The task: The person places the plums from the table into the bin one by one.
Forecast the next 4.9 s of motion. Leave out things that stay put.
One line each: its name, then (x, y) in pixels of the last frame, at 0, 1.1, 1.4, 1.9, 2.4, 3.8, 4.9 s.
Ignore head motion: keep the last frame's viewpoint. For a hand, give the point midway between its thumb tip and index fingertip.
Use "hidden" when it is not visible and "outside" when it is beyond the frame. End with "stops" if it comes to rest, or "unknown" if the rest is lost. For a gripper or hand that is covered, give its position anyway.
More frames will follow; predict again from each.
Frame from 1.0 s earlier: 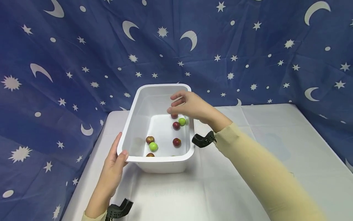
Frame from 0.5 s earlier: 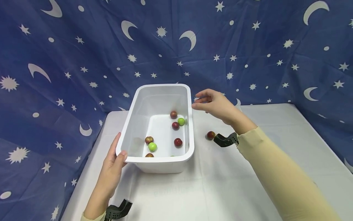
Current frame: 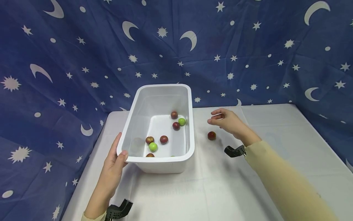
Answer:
dark red plum: (212, 136) (211, 135) (212, 135) (212, 136) (212, 135) (213, 112) (188, 97)
right hand: (208, 118) (211, 135) (211, 136) (211, 136) (211, 136) (212, 113) (187, 99)

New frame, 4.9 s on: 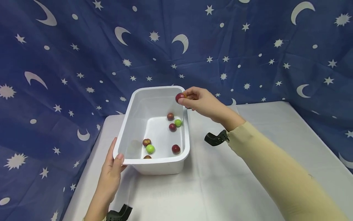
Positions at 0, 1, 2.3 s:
dark red plum: (180, 98) (156, 104) (156, 129)
right hand: (179, 100) (155, 105) (153, 114)

